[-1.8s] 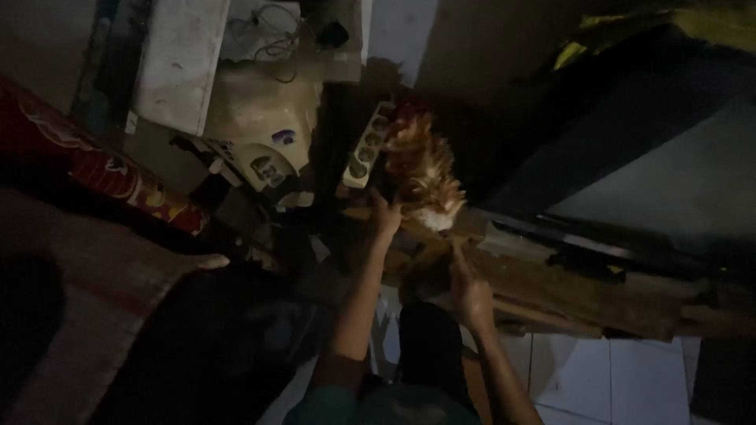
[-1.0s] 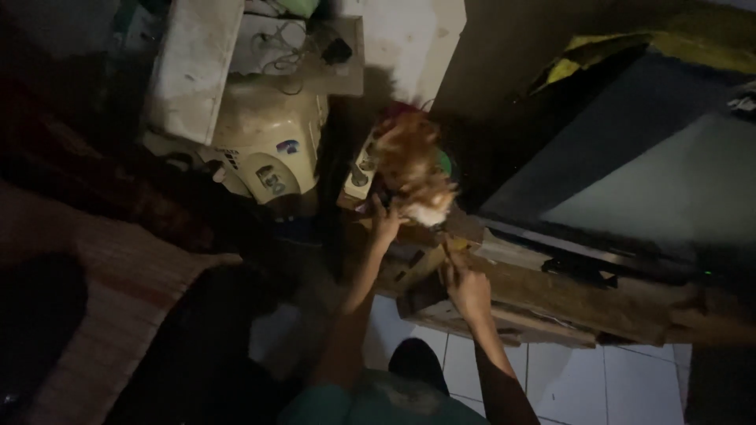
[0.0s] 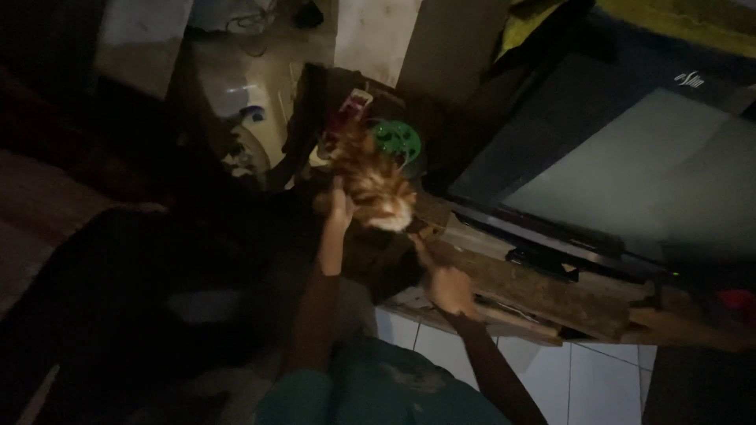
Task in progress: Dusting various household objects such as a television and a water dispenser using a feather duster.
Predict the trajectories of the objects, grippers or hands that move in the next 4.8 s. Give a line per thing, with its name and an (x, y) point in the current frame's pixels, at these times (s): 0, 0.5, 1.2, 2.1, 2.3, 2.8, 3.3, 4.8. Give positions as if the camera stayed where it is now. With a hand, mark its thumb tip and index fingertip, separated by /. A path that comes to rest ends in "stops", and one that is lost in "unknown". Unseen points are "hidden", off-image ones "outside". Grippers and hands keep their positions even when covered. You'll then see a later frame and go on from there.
brown feather duster: (377, 184) (369, 186) (408, 154) (441, 145) (399, 176) (397, 152) (412, 178) (430, 202)
black and green cable reel: (397, 149) (399, 155) (373, 157) (354, 105) (334, 96) (334, 92) (355, 107) (366, 114)
left hand: (339, 179)/(350, 178) (346, 174)/(347, 170) (368, 175)/(345, 167) (320, 145)/(298, 134) (302, 143)/(288, 130) (301, 142)/(274, 125) (317, 153)/(287, 141) (329, 157)/(304, 137)
right hand: (432, 283)/(419, 240) (430, 258)/(410, 231) (440, 255)/(431, 216) (447, 245)/(458, 212) (426, 267)/(423, 230) (415, 219)/(417, 193) (415, 235)/(425, 213) (415, 273)/(415, 267)

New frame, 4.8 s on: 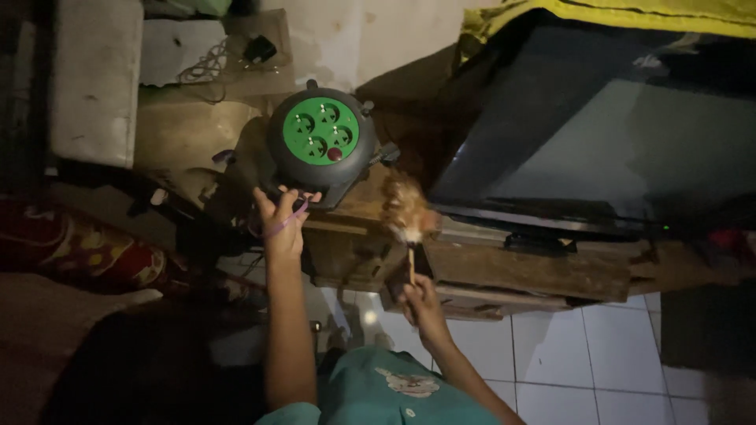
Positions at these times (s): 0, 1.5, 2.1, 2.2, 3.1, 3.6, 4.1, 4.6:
brown feather duster: (408, 210) (376, 172) (390, 216) (424, 217) (386, 248) (389, 229) (360, 214) (340, 185)
black and green cable reel: (321, 142) (304, 142) (347, 146) (356, 144) (387, 157) (378, 148) stops
white power strip: (314, 153) (314, 153) (314, 153) (314, 153) (314, 153) (314, 153) (319, 148) (311, 125)
left hand: (294, 192)/(266, 176) (284, 197)/(256, 179) (315, 188)/(289, 174) (323, 188)/(302, 175) (371, 179)/(349, 172) (352, 180)/(353, 169) (323, 181)/(288, 158) (308, 142)/(272, 122)
right hand: (408, 285)/(408, 277) (393, 226)/(393, 219) (422, 288)/(423, 277) (441, 282)/(441, 272) (459, 303)/(451, 293) (461, 291)/(453, 279) (410, 296)/(405, 273) (375, 249)/(379, 233)

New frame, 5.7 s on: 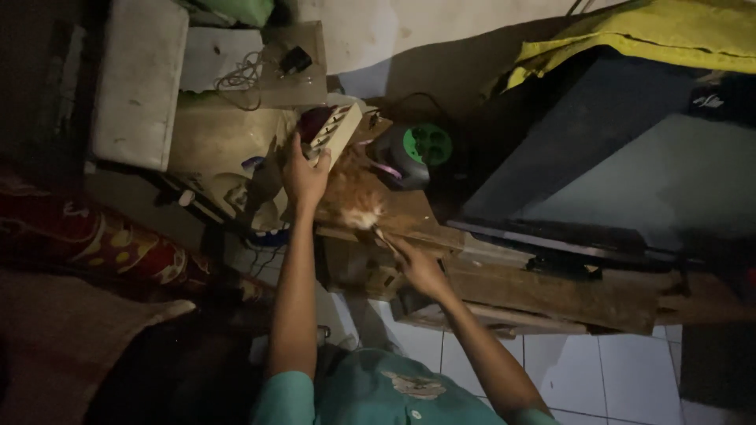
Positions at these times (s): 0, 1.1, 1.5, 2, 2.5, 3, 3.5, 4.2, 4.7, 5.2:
brown feather duster: (352, 192) (378, 265) (432, 270) (409, 266) (373, 255) (297, 251) (227, 141) (239, 159) (269, 75) (287, 44)
white power strip: (333, 135) (352, 156) (342, 164) stops
stack of white papers: (221, 60) (221, 60) (221, 60) (221, 60) (221, 60) (221, 60) (221, 60) (221, 60) (221, 60) (205, 60)
left hand: (328, 149)/(295, 133) (356, 190)/(332, 164) (327, 208)/(292, 189) (345, 255)/(317, 239) (359, 273)/(336, 258) (335, 262)/(318, 269) (298, 217)/(269, 206) (337, 206)/(307, 196) (235, 149)/(233, 147) (198, 78)/(211, 93)
right hand: (394, 257)/(387, 233) (446, 310)/(441, 294) (500, 325)/(497, 309) (484, 313)/(481, 297) (437, 291)/(433, 279) (390, 307)/(381, 289) (322, 214)/(290, 181) (348, 213)/(323, 189) (355, 165)/(344, 142) (354, 150)/(346, 126)

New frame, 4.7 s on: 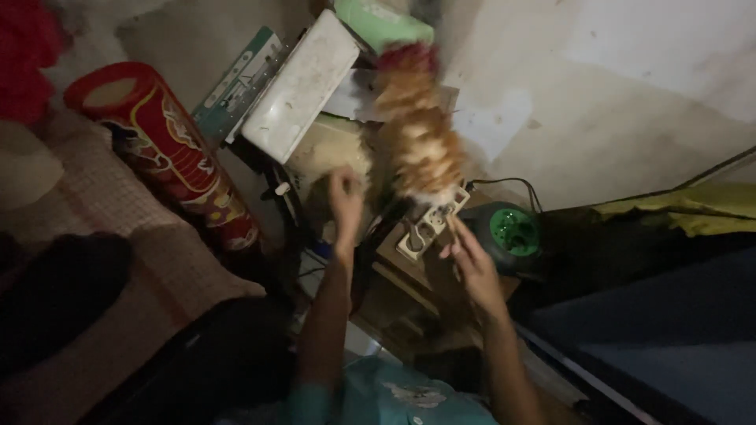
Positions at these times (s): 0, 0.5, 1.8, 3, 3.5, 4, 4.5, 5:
brown feather duster: (421, 136) (449, 118) (444, 135) (427, 114) (380, 150) (491, 193) (444, 173) (289, 170)
stack of white papers: (354, 97) (370, 94) (301, 161) (377, 237) (390, 264) (449, 285) (494, 279) (494, 279)
left hand: (354, 174)/(353, 172) (357, 107)/(359, 122) (321, 161)/(313, 173) (352, 235)/(347, 218) (364, 252)/(367, 238) (420, 251)/(423, 234) (411, 219)/(400, 203) (300, 234)/(292, 222)
right hand: (455, 244)/(454, 218) (460, 230)/(463, 205) (442, 240)/(454, 216) (415, 242)/(422, 230) (393, 269)/(394, 261) (465, 311)/(463, 302) (449, 292)/(452, 275) (348, 230)/(331, 202)

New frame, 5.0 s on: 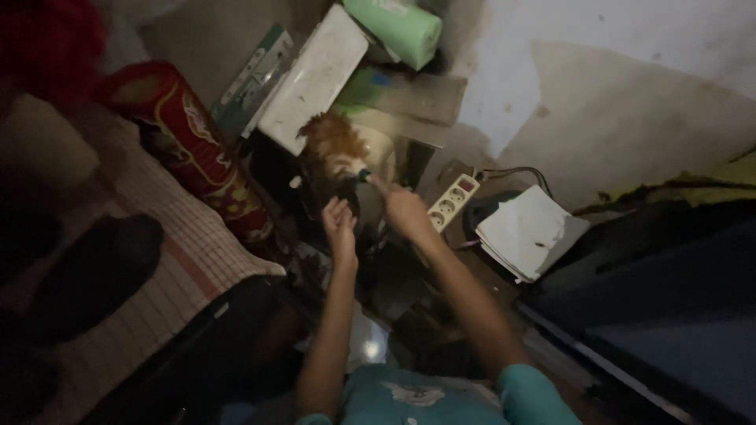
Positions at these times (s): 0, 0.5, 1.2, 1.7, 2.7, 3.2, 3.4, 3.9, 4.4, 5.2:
brown feather duster: (335, 144) (337, 158) (375, 154) (349, 192) (333, 223) (350, 203) (348, 241) (307, 211) (303, 151) (359, 70)
left hand: (345, 206)/(336, 196) (343, 212)/(335, 202) (357, 230)/(334, 221) (356, 230)/(334, 223) (349, 234)/(329, 228) (347, 240)/(325, 234) (345, 240)/(325, 234) (338, 239)/(310, 235) (342, 221)/(310, 208) (344, 222)/(311, 210)
right hand: (391, 201)/(375, 174) (393, 217)/(375, 189) (434, 239)/(411, 209) (422, 267)/(400, 237) (411, 292)/(383, 272) (406, 284)/(392, 263) (404, 291)/(385, 273) (400, 273)/(379, 251) (395, 225)/(377, 199) (410, 171)/(402, 146)

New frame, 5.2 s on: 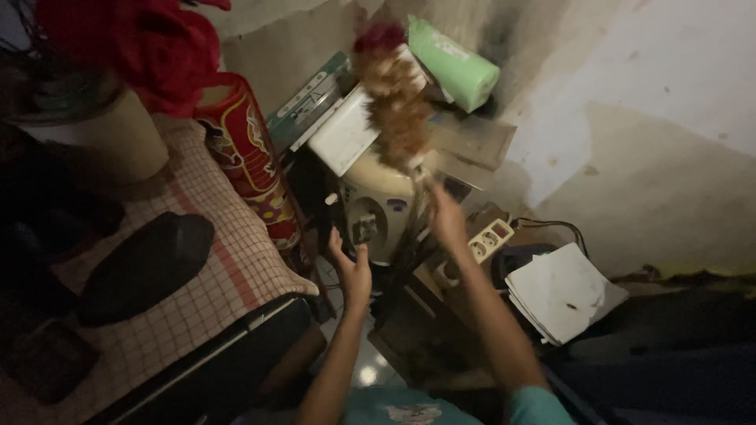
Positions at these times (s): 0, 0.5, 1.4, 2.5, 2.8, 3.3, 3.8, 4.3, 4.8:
brown feather duster: (396, 104) (402, 88) (354, 167) (460, 169) (465, 162) (412, 179) (404, 151) (396, 154) (391, 172)
right hand: (432, 201)/(427, 177) (446, 189)/(445, 164) (432, 241)/(423, 220) (486, 274)/(487, 236) (480, 256)/(482, 226) (451, 265)/(445, 233) (445, 232)/(432, 203) (439, 213)/(428, 187) (434, 231)/(426, 207)

